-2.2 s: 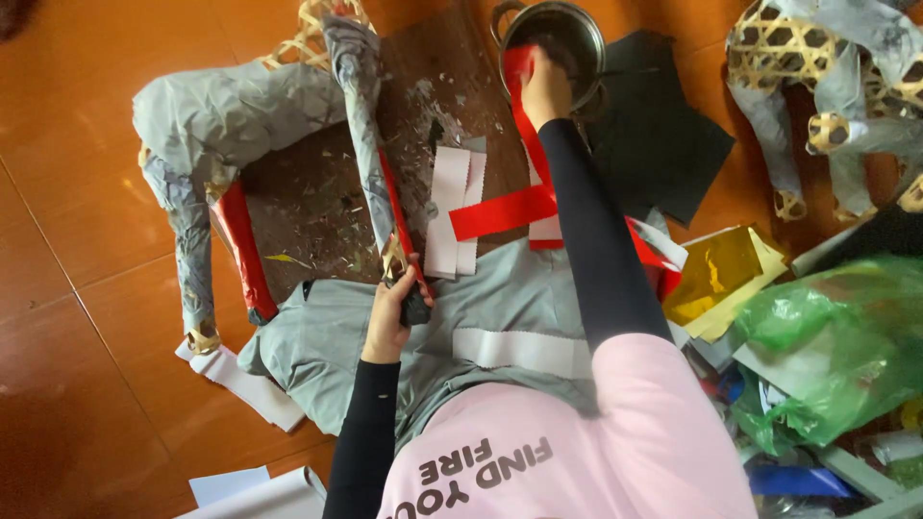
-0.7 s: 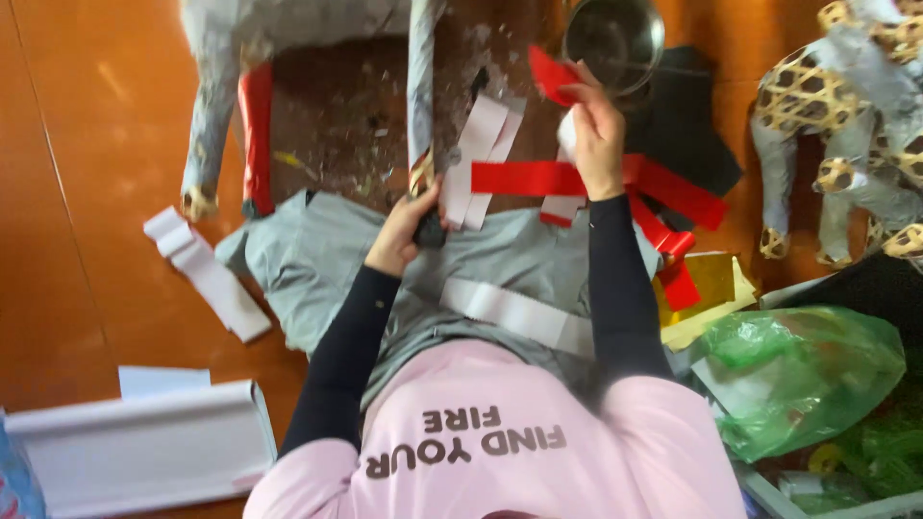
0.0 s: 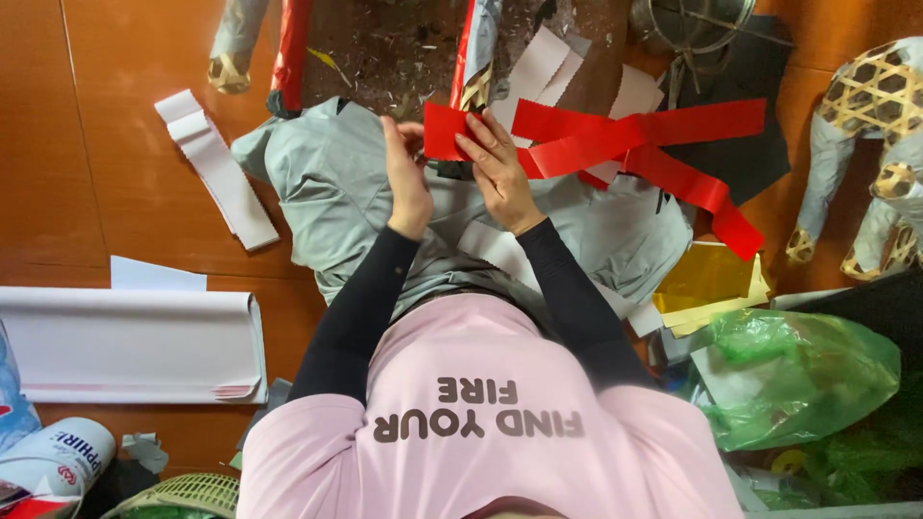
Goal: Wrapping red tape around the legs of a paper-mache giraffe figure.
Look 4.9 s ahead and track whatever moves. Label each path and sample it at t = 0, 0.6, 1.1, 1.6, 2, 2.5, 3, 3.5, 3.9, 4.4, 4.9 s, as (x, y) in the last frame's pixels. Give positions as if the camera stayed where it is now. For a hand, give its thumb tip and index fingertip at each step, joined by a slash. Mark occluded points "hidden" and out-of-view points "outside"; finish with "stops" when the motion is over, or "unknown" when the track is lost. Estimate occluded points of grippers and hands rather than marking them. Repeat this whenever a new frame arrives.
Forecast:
paper-mache giraffe figure: (476, 43) (472, 61) (472, 61) (470, 65) (470, 55) (477, 59) (489, 49) (478, 54) (477, 67) (488, 34) (484, 37)
red tape strip: (598, 140) (593, 126) (610, 123) (612, 121) (612, 116) (614, 118) (427, 118) (555, 24) (502, 60) (580, 121) (592, 113)
left hand: (379, 119)/(417, 125) (438, 128)/(447, 133) (439, 130)/(443, 132) (473, 135)/(450, 106) (484, 135)/(470, 114) (446, 118)/(478, 124) (426, 121)/(368, 77) (562, 112)/(586, 50) (491, 122)/(481, 114) (489, 136)/(450, 74) (509, 139)/(473, 76)
right hand: (474, 162)/(457, 135) (514, 151)/(495, 152) (513, 143)/(519, 130) (513, 141)/(518, 133) (516, 160)/(502, 188) (456, 111)/(497, 86) (472, 106)/(455, 91) (484, 135)/(513, 113) (500, 122)/(492, 128) (631, 130)/(640, 113) outside

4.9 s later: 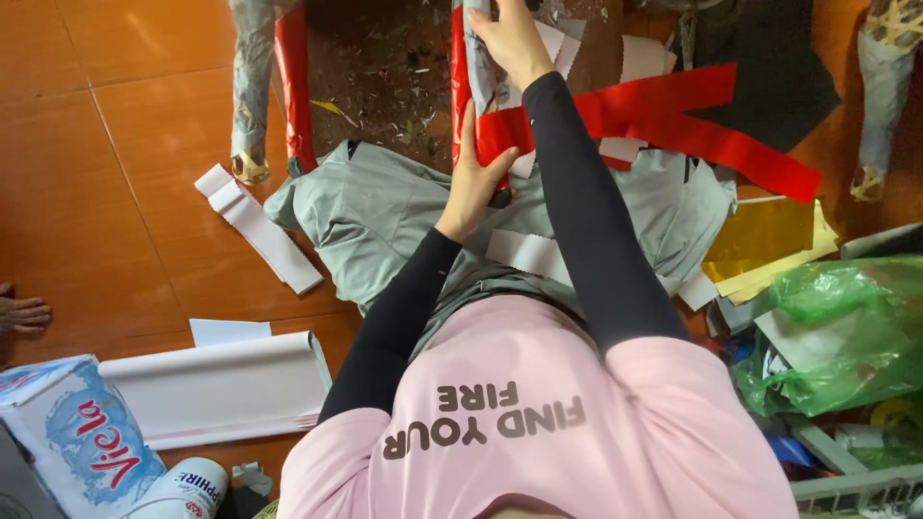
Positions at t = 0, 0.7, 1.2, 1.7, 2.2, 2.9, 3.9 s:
paper-mache giraffe figure: (476, 58) (485, 75) (479, 60) (483, 38) (474, 36) (477, 31) (475, 6)
red tape strip: (598, 111) (487, 142) (445, 96) (539, 91) (529, 76) (390, 11) (489, 78)
left hand: (516, 155)/(470, 100) (507, 160)/(471, 110) (420, 22)/outside (494, 114)/(467, 85) (488, 127)/(457, 94) (445, 8)/outside (490, 93)/(445, 42)
right hand: (473, 13)/outside (487, 100)/(462, 110) (465, 127)/(507, 73) (515, 100)/(510, 111) (495, 106)/(486, 94) (466, 93)/(488, 43) (498, 78)/(498, 61)

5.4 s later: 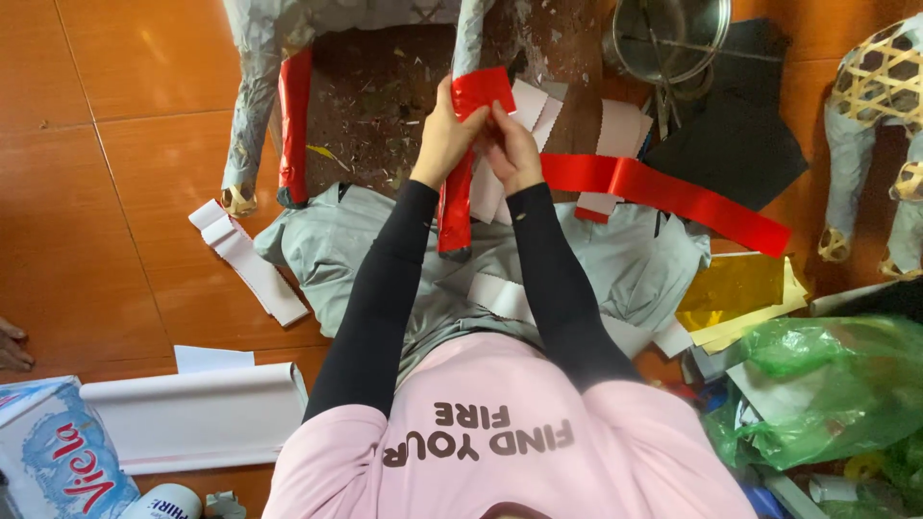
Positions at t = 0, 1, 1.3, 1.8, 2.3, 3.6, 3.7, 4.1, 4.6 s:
paper-mache giraffe figure: (353, 17) outside (352, 23) (351, 30) (357, 42) (358, 24) (356, 25) (354, 29) (368, 26)
red tape strip: (473, 104) (467, 183) (458, 212) (459, 197) (461, 205) (456, 192) (456, 193) (453, 191) (443, 165)
thin glue brush: hidden (658, 76) (653, 75) (585, 115) (503, 135) hidden hidden hidden hidden
left hand: (484, 108)/(451, 70) (457, 68)/(439, 31) (468, 77)/(469, 55) (447, 69)/(460, 51) (463, 114)/(456, 56) (488, 97)/(454, 77) (486, 100)/(458, 84) (482, 156)/(429, 86) (226, 188)/(262, 164)
right hand: (502, 105)/(495, 117) (537, 59)/(553, 38) (661, 101)/(657, 79) (590, 169)/(594, 148) (542, 160)/(538, 149) (499, 99)/(492, 94) (512, 90)/(513, 79) (474, 53)/(464, 64) (507, 205)/(482, 200)

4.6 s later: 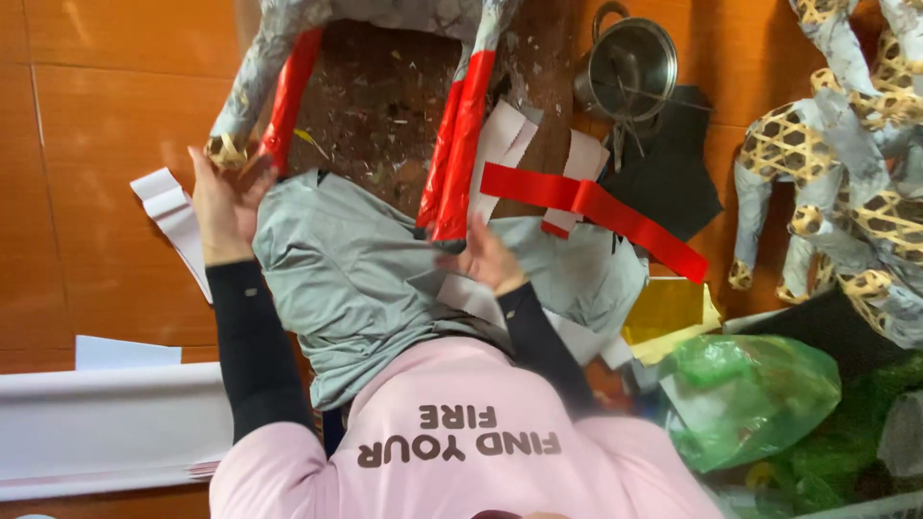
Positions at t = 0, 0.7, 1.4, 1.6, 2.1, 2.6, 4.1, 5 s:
paper-mache giraffe figure: (389, 17) (432, 149) (424, 154) (418, 136) (428, 149) stops
red tape strip: (464, 144) (617, 131) (609, 127) (600, 112) (609, 121) stops
black paper sheet: hidden hidden hidden hidden hidden hidden (590, 224) (452, 214)
left hand: (190, 149)/(234, 133) (403, 177)/(418, 167) (412, 209)/(417, 198) (444, 208)/(447, 197) (453, 308)/(454, 305) (425, 318)/(415, 330) (487, 278)/(497, 257) (415, 225)/(429, 222)
right hand: (484, 208)/(461, 201) (589, 208)/(586, 200) (457, 189)/(461, 168) (457, 191)/(451, 176) (458, 221)/(455, 201) (617, 204)/(611, 215) (558, 267)/(562, 268) (498, 220)/(498, 223)

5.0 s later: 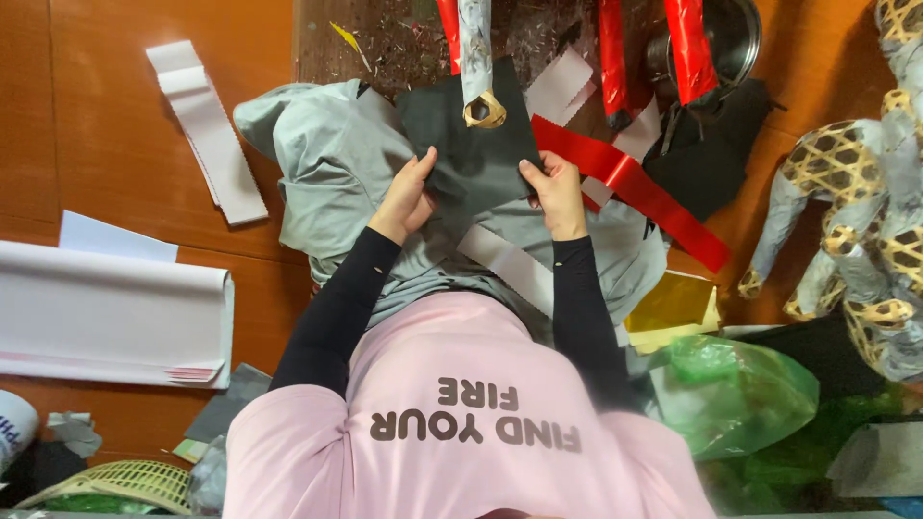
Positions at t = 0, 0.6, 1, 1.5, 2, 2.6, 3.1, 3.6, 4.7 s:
paper-mache giraffe figure: (475, 40) (475, 40) (475, 40) (475, 40) (475, 40) (475, 40) (485, 18) (478, 18) (483, 23)
black paper sheet: (473, 144) (513, 127) (471, 170) (460, 181) (467, 135) (453, 97) (455, 109) (470, 104) (489, 112)
left hand: (430, 149)/(446, 149) (465, 171)/(465, 147) (466, 186)/(471, 168) (437, 173)/(454, 177) (427, 118)/(460, 123) (472, 122)/(472, 103) (468, 107)/(477, 102) (462, 72)/(463, 60) (485, 87)/(476, 61)
right hand: (523, 161)/(521, 164) (512, 186)/(510, 173) (452, 230)/(457, 205) (511, 191)/(493, 184) (530, 163)/(558, 97) (488, 92)/(500, 93) (481, 92)/(492, 90) (475, 74)/(487, 75) (494, 124)/(498, 127)

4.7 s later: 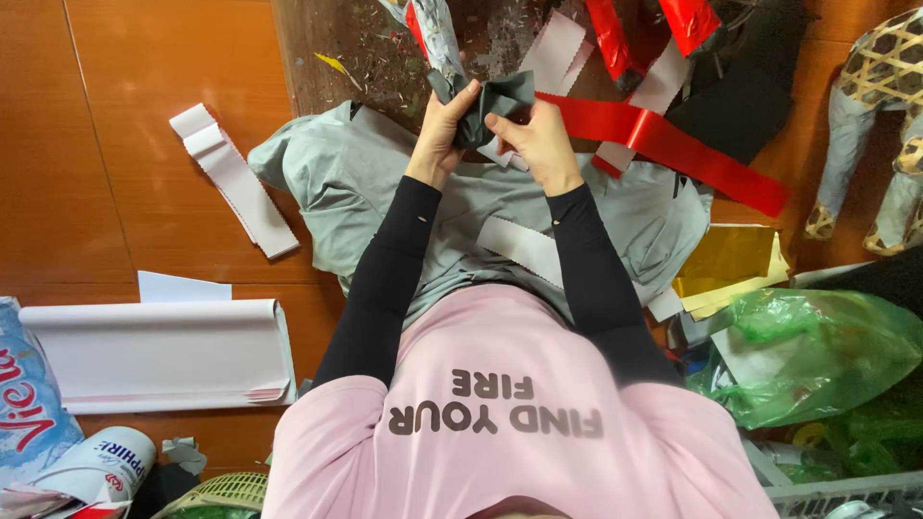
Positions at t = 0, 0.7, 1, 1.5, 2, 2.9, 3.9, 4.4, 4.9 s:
paper-mache giraffe figure: (437, 32) (443, 30) (445, 28) outside outside outside outside outside outside
red tape strip: (689, 23) (689, 23) (689, 23) (698, 2) outside outside outside outside outside
red tape strip: (656, 136) (656, 136) (656, 136) (676, 153) (711, 151) (763, 150) (589, 110) (587, 42) (577, 37)
black paper sheet: (483, 107) (471, 119) (454, 108) (444, 125) (437, 130) (461, 109) hidden hidden (488, 113)
left hand: (474, 82)/(464, 54) (460, 89)/(466, 76) (467, 97)/(461, 63) (449, 92)/(445, 64) (438, 94)/(446, 84) (476, 78)/(481, 62) (456, 73)/(462, 40) (450, 80)/(454, 70) (443, 85)/(448, 80)
right hand: (488, 119)/(494, 120) (480, 105)/(499, 83) (475, 103)/(479, 93) (557, 110)/(558, 96) (600, 121)/(604, 112) outside (467, 105)/(443, 78) (458, 117)/(452, 78) (545, 76)/(518, 99)

